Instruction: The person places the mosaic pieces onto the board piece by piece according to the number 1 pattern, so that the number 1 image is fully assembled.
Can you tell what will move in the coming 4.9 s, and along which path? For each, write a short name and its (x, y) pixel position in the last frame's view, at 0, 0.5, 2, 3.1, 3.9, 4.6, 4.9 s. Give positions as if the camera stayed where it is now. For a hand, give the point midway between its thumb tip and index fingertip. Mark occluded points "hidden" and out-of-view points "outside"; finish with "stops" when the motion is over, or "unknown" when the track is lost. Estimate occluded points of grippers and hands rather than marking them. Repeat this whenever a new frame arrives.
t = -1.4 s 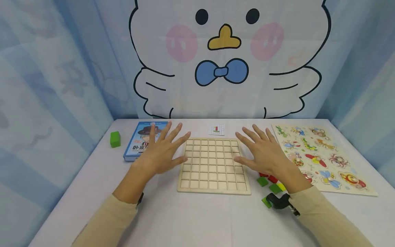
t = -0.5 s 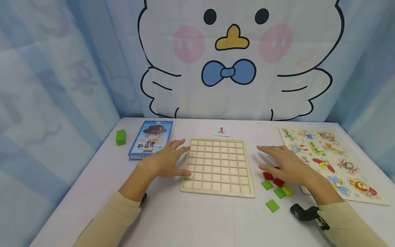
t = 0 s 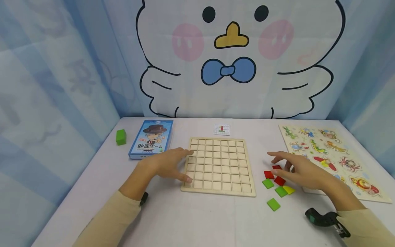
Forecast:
yellow triangular mosaic tile: (289, 190) hidden (283, 186) (249, 149) (226, 139) (211, 141) (209, 143)
right hand: (270, 163) (282, 177) (284, 186) (250, 152) (228, 141) (212, 142) (210, 144)

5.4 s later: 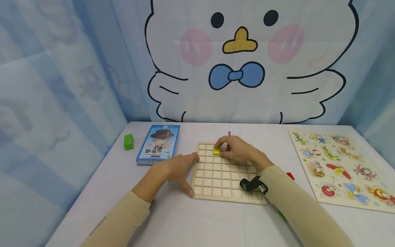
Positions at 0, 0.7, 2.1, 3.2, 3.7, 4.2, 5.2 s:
red square mosaic tile: (289, 176) (289, 176) (289, 176) (289, 176) (289, 176) (289, 175) (275, 147)
right hand: (218, 151) (219, 153) (246, 156) (280, 168) (288, 174) (287, 175) (274, 148)

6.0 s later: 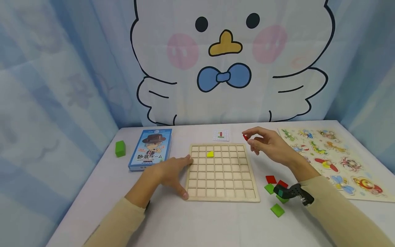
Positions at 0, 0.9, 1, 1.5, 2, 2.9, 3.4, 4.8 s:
red square mosaic tile: (246, 137) (225, 144) (223, 144) (218, 148) (217, 152) stops
right hand: (246, 138) (225, 144) (223, 145) (218, 149) (217, 152) (213, 152) (213, 152) (254, 162)

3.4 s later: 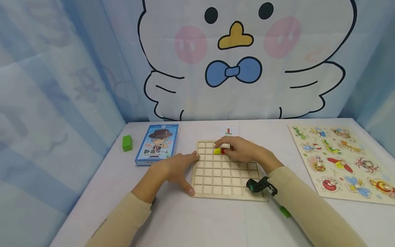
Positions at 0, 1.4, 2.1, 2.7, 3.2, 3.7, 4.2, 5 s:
red square mosaic tile: (293, 186) (293, 186) (293, 186) (293, 186) (295, 187) (302, 188) (299, 185) (285, 163)
right hand: (221, 149) (263, 161) (280, 171) (290, 180) (292, 187) (299, 189) (297, 183) (285, 164)

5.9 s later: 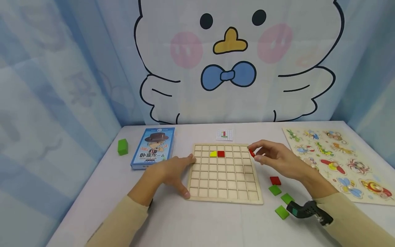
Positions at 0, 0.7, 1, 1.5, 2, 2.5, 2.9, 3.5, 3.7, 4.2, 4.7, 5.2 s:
red square mosaic tile: (252, 153) (239, 151) (230, 149) (224, 153) (222, 157) stops
right hand: (252, 154) (238, 151) (230, 150) (223, 154) (221, 157) (222, 157) (224, 157) (233, 156) (234, 156) (242, 159) (253, 159) (262, 164)

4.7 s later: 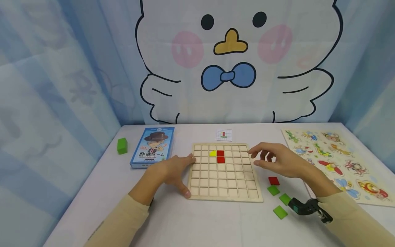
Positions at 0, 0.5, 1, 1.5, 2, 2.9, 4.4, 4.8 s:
red square mosaic tile: (273, 181) (273, 181) (273, 181) (273, 181) (274, 181) (274, 165) (252, 150) (243, 150)
right hand: (252, 159) (261, 163) (269, 171) (274, 178) (272, 179) (274, 165) (253, 150) (243, 151)

